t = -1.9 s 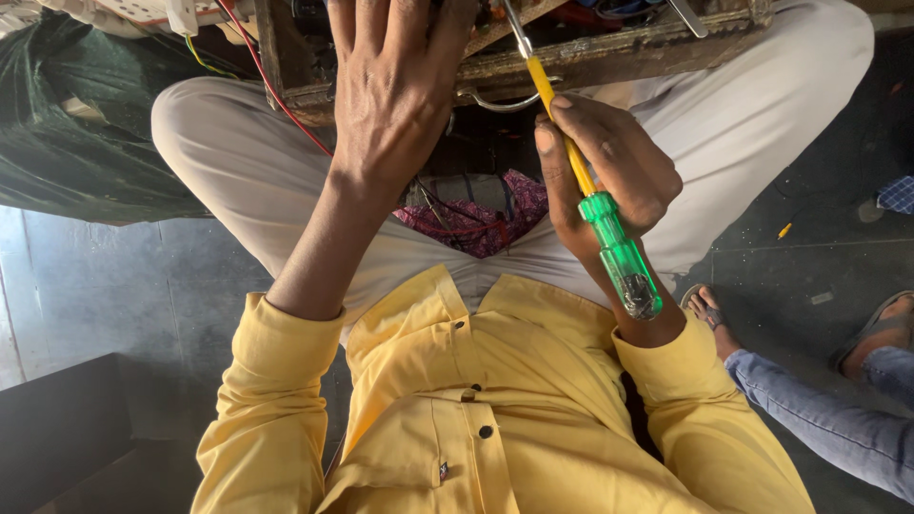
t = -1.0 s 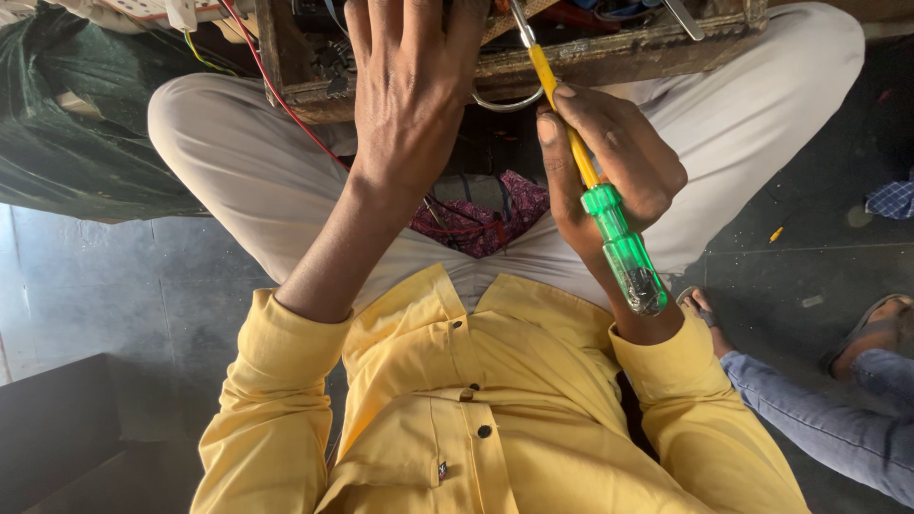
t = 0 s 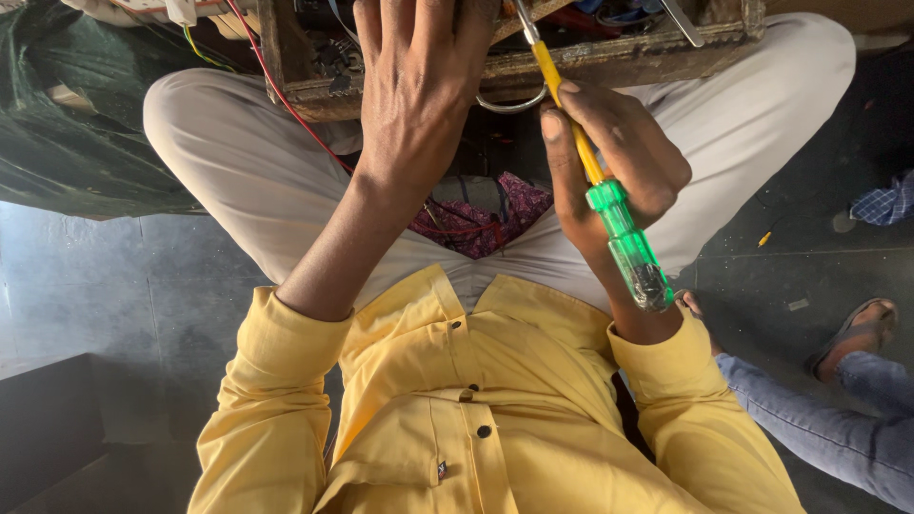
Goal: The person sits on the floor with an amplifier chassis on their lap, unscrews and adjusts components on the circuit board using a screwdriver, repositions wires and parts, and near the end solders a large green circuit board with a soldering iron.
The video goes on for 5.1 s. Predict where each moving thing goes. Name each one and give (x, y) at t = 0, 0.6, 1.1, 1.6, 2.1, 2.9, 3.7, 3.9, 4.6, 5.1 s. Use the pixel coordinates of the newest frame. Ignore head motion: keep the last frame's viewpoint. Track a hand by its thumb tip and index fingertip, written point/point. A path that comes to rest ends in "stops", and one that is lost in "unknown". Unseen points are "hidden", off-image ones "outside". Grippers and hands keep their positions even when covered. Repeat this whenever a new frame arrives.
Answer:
green and yellow screwdriver: (591, 167) (750, 205) (581, 272) (533, 260) (478, 251) (527, 259) (667, 249) (652, 254) (696, 60) (653, 36)
brown circuit board with wires: (503, 17) outside outside stops
left hand: (455, 41)/outside (450, 45)/outside (386, 277)/(346, 235) (389, 480)/(354, 482) (251, 460)/(219, 447) (203, 429)/(184, 393) (393, 223)/(396, 197) (427, 219)/(424, 194) (462, 202)/(459, 189) (459, 195)/(461, 186)
right hand: (550, 106)/(568, 82) (697, 160)/(728, 143) (533, 264)/(540, 245) (506, 259)/(507, 237) (452, 241)/(453, 213) (508, 278)/(513, 248) (676, 285)/(669, 245) (658, 278)/(663, 237) (704, 71)/(774, 30) (642, 49)/(704, 5)

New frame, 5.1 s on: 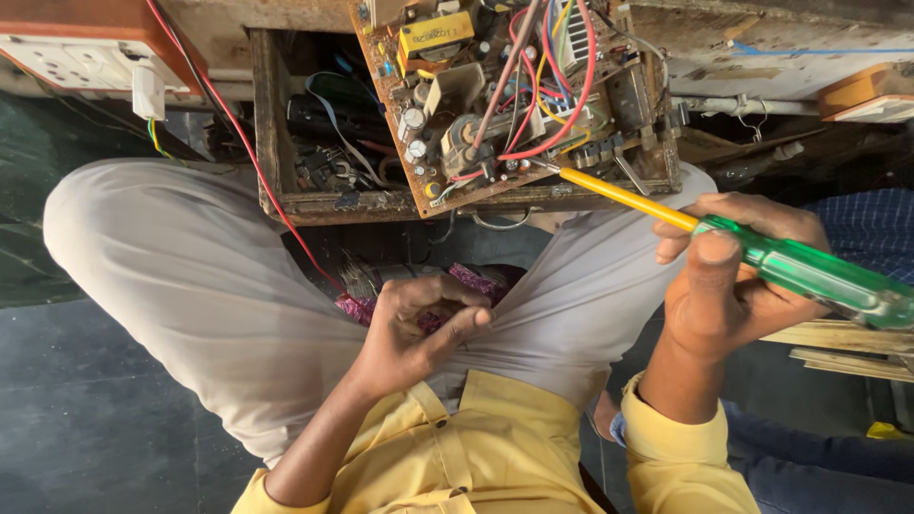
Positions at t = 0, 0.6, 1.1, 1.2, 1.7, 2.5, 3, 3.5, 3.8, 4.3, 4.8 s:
green and yellow screwdriver: (703, 228) (731, 251) (715, 337) (722, 342) (732, 316) (656, 338) (650, 355) (654, 358) (644, 359) (644, 351) (664, 343)
left hand: (483, 315)/(481, 306) (498, 264)/(509, 229) (499, 264)/(521, 252) (495, 261)/(516, 258) (519, 243)/(541, 252) (517, 270)/(523, 253) (515, 251)/(519, 256) (525, 256)/(526, 257) (527, 247)/(532, 248) (508, 222)/(538, 243) (500, 198)/(527, 183)
right hand: (712, 245)/(729, 210) (774, 280)/(784, 243) (764, 361)/(775, 322) (769, 361)/(773, 323) (723, 340)/(754, 322) (640, 348)/(645, 317) (634, 346)/(630, 323) (635, 348)/(631, 323) (627, 350)/(624, 322) (630, 344)/(627, 314) (652, 336)/(650, 307)

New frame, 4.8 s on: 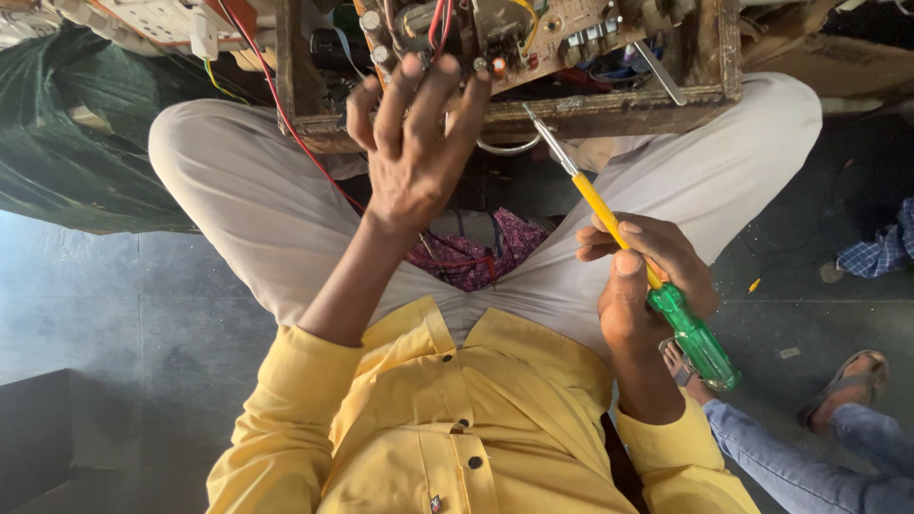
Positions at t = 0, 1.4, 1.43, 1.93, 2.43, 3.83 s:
green and yellow screwdriver: (641, 264) (661, 266) (660, 266) (662, 261) (668, 261) (602, 251)
brown circuit board with wires: (493, 34) outside outside outside outside (523, 7)
left hand: (468, 103)/(483, 81) (391, 62)/outside (389, 60)/outside (393, 57)/outside (385, 48)/outside (425, 78)/outside
right hand: (625, 256)/(630, 223) (646, 263)/(651, 221) (645, 263)/(651, 221) (649, 263)/(658, 217) (654, 262)/(663, 216) (577, 215)/(581, 186)

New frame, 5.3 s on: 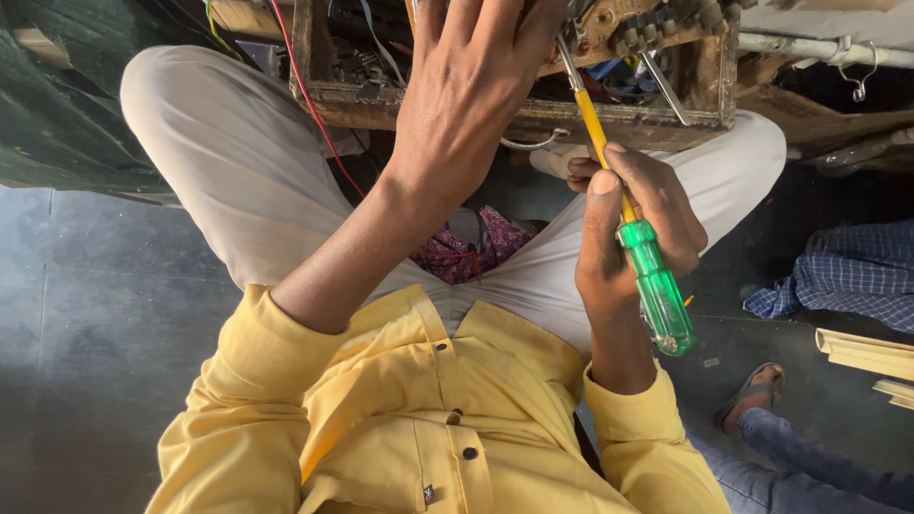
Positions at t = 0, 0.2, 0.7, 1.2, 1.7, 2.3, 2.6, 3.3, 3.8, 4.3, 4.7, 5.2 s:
green and yellow screwdriver: (626, 207) (625, 206) (624, 199) (640, 188) (635, 189) (710, 222) (725, 158) (658, 84) (658, 70) (694, 83) (564, 235) (443, 216)
brown circuit board with wires: (586, 20) (585, 20) (587, 21) (586, 30) (585, 35) (569, 32) (517, 20) stops
metal tweezers: (664, 87) (664, 87) (664, 87) (664, 87) (664, 87) (664, 87) (664, 87) (664, 87) (664, 87) (664, 87) (664, 87) (702, 89)
left hand: (513, 60)/outside (513, 57)/outside (511, 65)/outside (506, 75)/outside (503, 75)/(544, 6) (502, 89)/(544, 15) (484, 145)/(511, 104) (523, 143)/(536, 122) (516, 122)/(535, 91) (517, 127)/(538, 89) (561, 264)/(573, 263) (469, 213)/(475, 233)
right hand: (606, 168)/(617, 147) (607, 168)/(616, 145) (605, 160)/(613, 137) (611, 141)/(616, 121) (607, 147)/(614, 119) (682, 183)/(684, 154) (689, 108)/(680, 122) (601, 46)/(607, 79) (600, 39)/(608, 65) (641, 44)/(643, 76) (571, 264)/(569, 231) (640, 101)/(652, 86)

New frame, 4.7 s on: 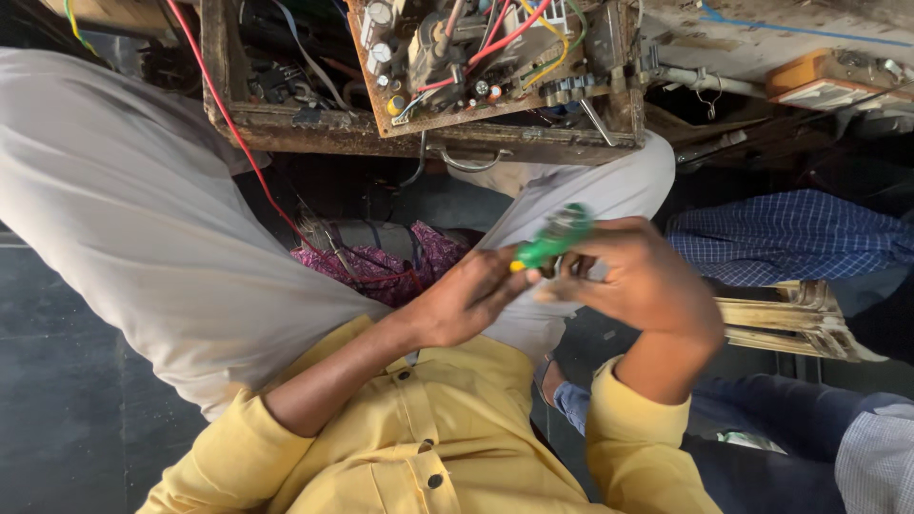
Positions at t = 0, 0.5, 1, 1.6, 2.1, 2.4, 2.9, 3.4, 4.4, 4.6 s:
green and yellow screwdriver: (531, 257) (405, 246) (160, 108) (242, 103) (269, 96) (289, 64) (264, 72) (275, 69) stops
metal tweezers: (596, 120) (644, 126) (725, 137) (585, 62) (564, 60) (574, 58) (642, 91) (586, 161) (531, 196) (531, 186)
left hand: (528, 284)/(534, 280) (437, 243)/(439, 261) (209, 127)/(213, 117) (232, 130)/(229, 98) (259, 126)/(259, 82) (260, 103)/(275, 66) (285, 61)/(308, 28) (451, 187)/(433, 146) (489, 193)/(470, 220) (486, 186)/(468, 214)
right hand: (551, 288)/(543, 256) (577, 125)/(584, 112) (742, 138)/(749, 135) (559, 51)/(566, 65) (545, 47)/(557, 62) (558, 42)/(568, 59) (664, 80)/(663, 92) (619, 160)/(624, 161) (491, 199)/(501, 199) (489, 192)/(497, 192)

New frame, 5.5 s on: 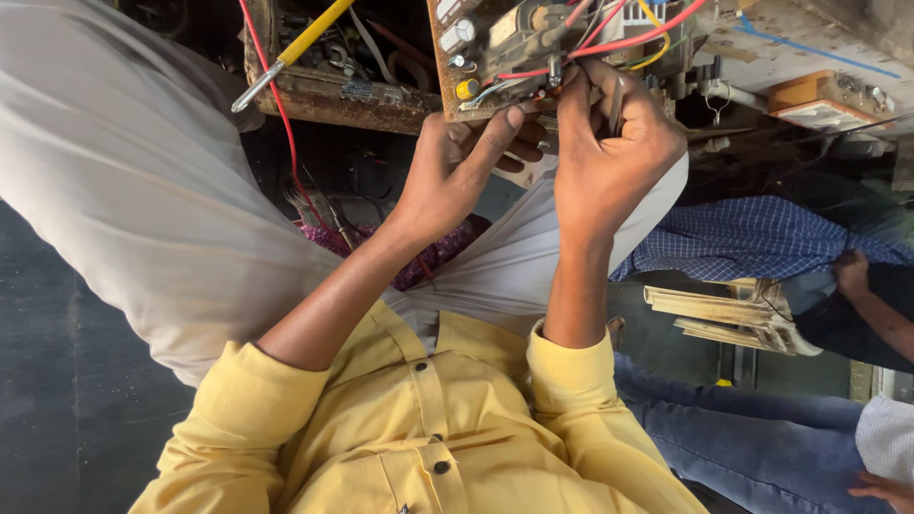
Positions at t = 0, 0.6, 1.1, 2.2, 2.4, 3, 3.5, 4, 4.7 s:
brown circuit board with wires: (546, 40) (540, 46) (541, 56) (547, 57) (547, 53) (550, 39) (564, 28) stops
metal tweezers: (615, 109) (605, 101) (611, 100) (588, 113) (589, 110) (581, 108) (586, 104) (586, 110) (571, 108)

